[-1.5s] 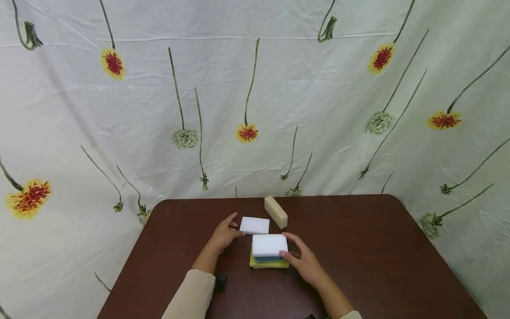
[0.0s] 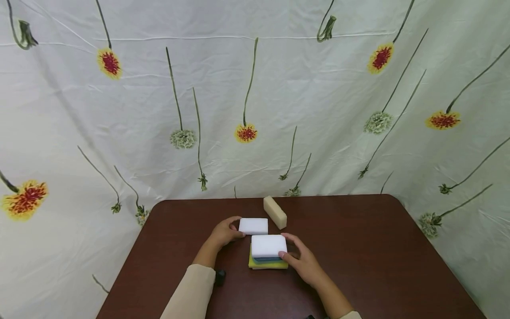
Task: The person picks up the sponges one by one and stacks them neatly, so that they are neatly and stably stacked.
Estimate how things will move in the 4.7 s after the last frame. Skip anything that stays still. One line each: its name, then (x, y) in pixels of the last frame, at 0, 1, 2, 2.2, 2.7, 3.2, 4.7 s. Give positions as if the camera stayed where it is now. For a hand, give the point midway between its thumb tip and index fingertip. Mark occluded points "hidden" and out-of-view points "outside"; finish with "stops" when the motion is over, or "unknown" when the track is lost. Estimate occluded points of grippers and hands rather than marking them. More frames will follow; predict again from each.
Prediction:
white sponge: (253, 226) (252, 220) (260, 222) (264, 227) (268, 235) (269, 240) (268, 241)
left hand: (234, 226) (232, 225) (238, 222) (242, 227) (245, 236) (247, 241) (246, 242)

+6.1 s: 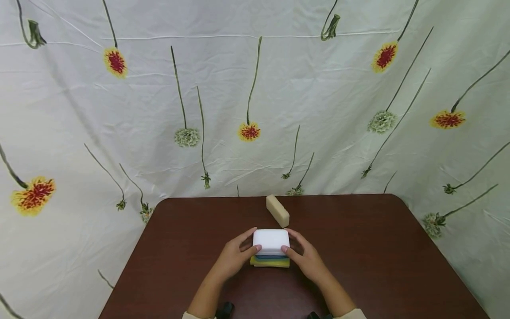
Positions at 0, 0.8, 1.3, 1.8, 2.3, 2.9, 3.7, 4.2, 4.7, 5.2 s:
right hand: (273, 237) (275, 235) (281, 222) (284, 217) (279, 217) (275, 216) (275, 216) (280, 216) (283, 214) (285, 215)

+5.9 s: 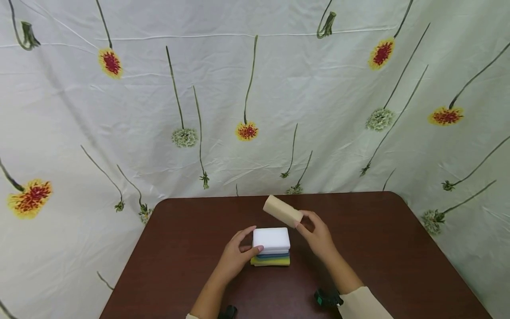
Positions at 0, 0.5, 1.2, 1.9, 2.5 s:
beige sponge: (283, 211) (280, 216) (273, 229) (273, 234) (272, 235)
right hand: (285, 217) (282, 222) (276, 234) stops

